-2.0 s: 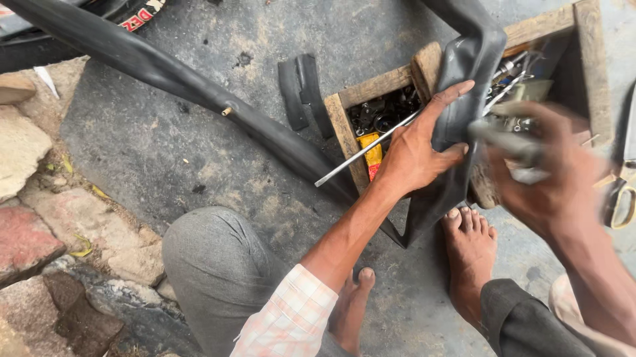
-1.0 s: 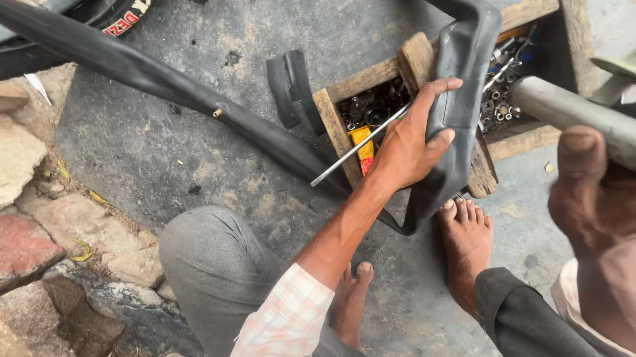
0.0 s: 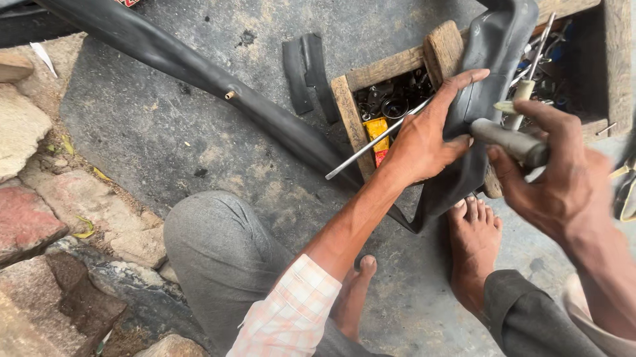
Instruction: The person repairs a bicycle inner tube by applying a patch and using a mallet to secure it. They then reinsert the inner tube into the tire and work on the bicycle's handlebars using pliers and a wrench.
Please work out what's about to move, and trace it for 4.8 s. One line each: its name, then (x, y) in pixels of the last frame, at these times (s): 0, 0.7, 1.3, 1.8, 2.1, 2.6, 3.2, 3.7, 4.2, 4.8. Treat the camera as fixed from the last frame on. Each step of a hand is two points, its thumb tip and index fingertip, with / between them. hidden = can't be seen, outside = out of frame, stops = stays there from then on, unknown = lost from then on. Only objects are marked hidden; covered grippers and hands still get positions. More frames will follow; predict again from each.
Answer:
grey metal tool used as a mallet: (509, 139) (577, 129) (594, 130) (567, 133) (578, 133) (549, 122) (569, 120) (598, 95) (524, 126) (528, 118)
left hand: (474, 143)/(481, 67) (472, 147)/(484, 67) (471, 146)/(480, 68) (469, 148)/(478, 69) (471, 146)/(480, 68) (477, 147)/(488, 65) (471, 122)/(478, 73) (467, 120)/(472, 66) (469, 123)/(476, 61) (472, 128)/(480, 59)
right hand: (516, 145)/(546, 99) (530, 138)/(548, 102) (549, 138)/(575, 101) (519, 147)/(560, 99) (517, 140)/(573, 90) (533, 135)/(584, 87) (539, 125)/(604, 77) (551, 124)/(580, 89) (521, 135)/(561, 83) (513, 134)/(565, 80)

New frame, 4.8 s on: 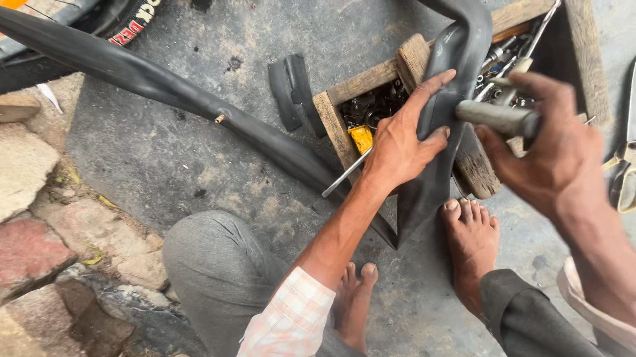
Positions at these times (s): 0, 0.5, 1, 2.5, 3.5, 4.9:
grey metal tool used as a mallet: (499, 117) (475, 133) (475, 141) (505, 105) (503, 103) (468, 95)
left hand: (449, 131)/(446, 66) (449, 137)/(460, 78) (452, 127)/(456, 85) (452, 130)/(458, 81) (458, 135)/(460, 80) (460, 134)/(450, 68)
right hand: (487, 134)/(528, 80) (525, 114)/(543, 95) (502, 155)/(497, 118) (506, 137)/(553, 74) (517, 132)/(563, 93) (482, 126)/(508, 91)

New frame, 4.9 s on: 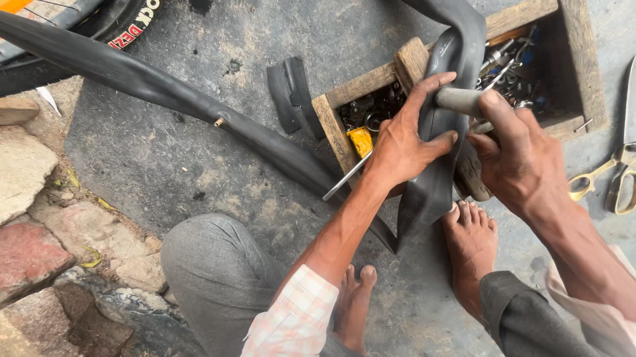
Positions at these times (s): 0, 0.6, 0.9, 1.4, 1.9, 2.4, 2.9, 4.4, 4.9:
grey metal tool used as a mallet: (465, 101) (507, 98) (494, 94) (484, 108) (469, 102) (529, 105) (516, 88) (546, 112) (488, 97)
right hand: (479, 131)/(504, 98) (507, 134)/(553, 101) (498, 131)/(523, 100) (491, 137)/(525, 104) (494, 129)/(485, 114) (484, 135)/(477, 99) (492, 130)/(494, 105) (506, 136)/(526, 116) (505, 142)/(493, 114)

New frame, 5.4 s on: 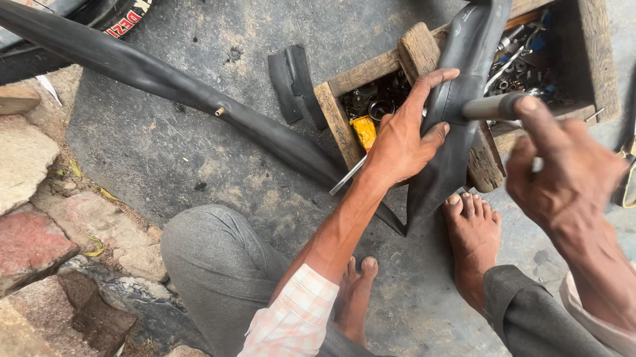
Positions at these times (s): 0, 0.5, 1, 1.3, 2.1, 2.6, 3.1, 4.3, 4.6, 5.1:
black bicycle inner tube: (456, 101) (460, 100) (457, 95) (456, 97) (456, 97) (455, 98) (452, 98) (465, 99) (432, 124) (435, 111)
grey metal tool used as a mallet: (494, 107) (497, 94) (474, 118) (477, 127) (533, 124) (510, 106) (491, 129) (552, 91) (479, 120) (579, 105)
left hand: (447, 131)/(447, 72) (447, 130)/(450, 69) (443, 129)/(445, 71) (443, 128)/(447, 69) (437, 129)/(441, 70) (429, 127)/(438, 68) (422, 127)/(435, 67) (431, 133)/(457, 60) (413, 146)/(436, 86) (438, 118)/(452, 79)
right hand: (535, 138)/(543, 113) (526, 133)/(535, 100) (512, 147)/(508, 122) (509, 158)/(507, 148) (518, 153)/(510, 127) (537, 152)/(529, 129) (537, 165)/(537, 150) (569, 137)/(610, 104) (508, 153)/(511, 123) (562, 146)/(578, 121)

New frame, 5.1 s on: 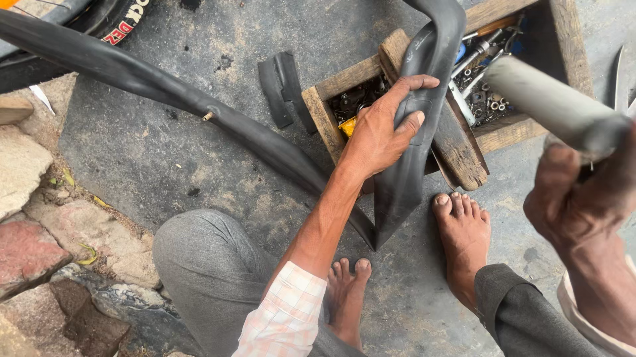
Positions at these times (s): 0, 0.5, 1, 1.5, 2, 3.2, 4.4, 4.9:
black bicycle inner tube: (419, 111) (415, 110) (419, 108) (416, 107) (418, 104) (433, 108) (433, 108) (430, 112)
grey metal tool used as a mallet: (553, 103) (505, 93) (457, 100) (448, 102) (502, 94) (511, 86) (502, 90) (462, 119)
left hand: (422, 119)/(434, 81) (423, 124)/(433, 79) (426, 123)/(433, 77) (427, 123)/(433, 75) (425, 123)/(430, 74) (426, 117)/(429, 63) (426, 117)/(429, 65) (432, 140)/(437, 63)
right hand: (540, 143)/(551, 118) (529, 145)/(583, 103) (494, 137)/(494, 93) (492, 135)/(480, 93) (490, 136)/(482, 103) (520, 129)/(547, 93) (515, 131)/(529, 87) (502, 152)/(493, 112)

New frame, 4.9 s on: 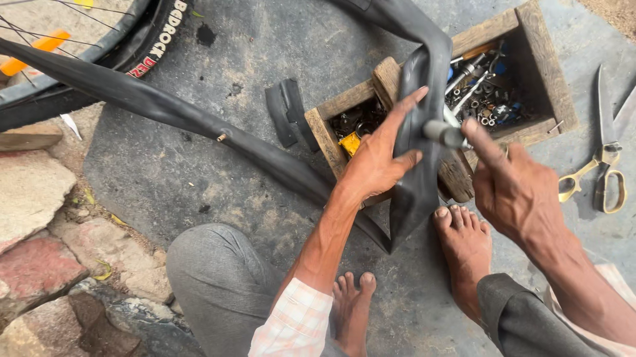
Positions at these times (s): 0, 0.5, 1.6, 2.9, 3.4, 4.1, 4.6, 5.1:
black bicycle inner tube: (417, 129) (415, 126) (417, 125) (426, 146) (428, 145) (428, 148) (430, 150) (420, 147)
grey metal tool used as a mallet: (447, 135) (471, 124) (462, 142) (497, 82) stops
left hand: (422, 154)/(420, 86) (419, 151)/(418, 94) (419, 152)/(419, 92) (414, 148)/(427, 146) (417, 151)/(427, 148) (416, 178)/(430, 155) (417, 178)/(431, 159) (426, 165)/(424, 160)
right hand: (488, 164)/(475, 128) (495, 158)/(496, 120) (502, 162)/(509, 121) (452, 107)/(435, 123) (450, 120)/(435, 140) (457, 108)/(443, 123) (458, 113)/(444, 125) (435, 134)/(430, 141)

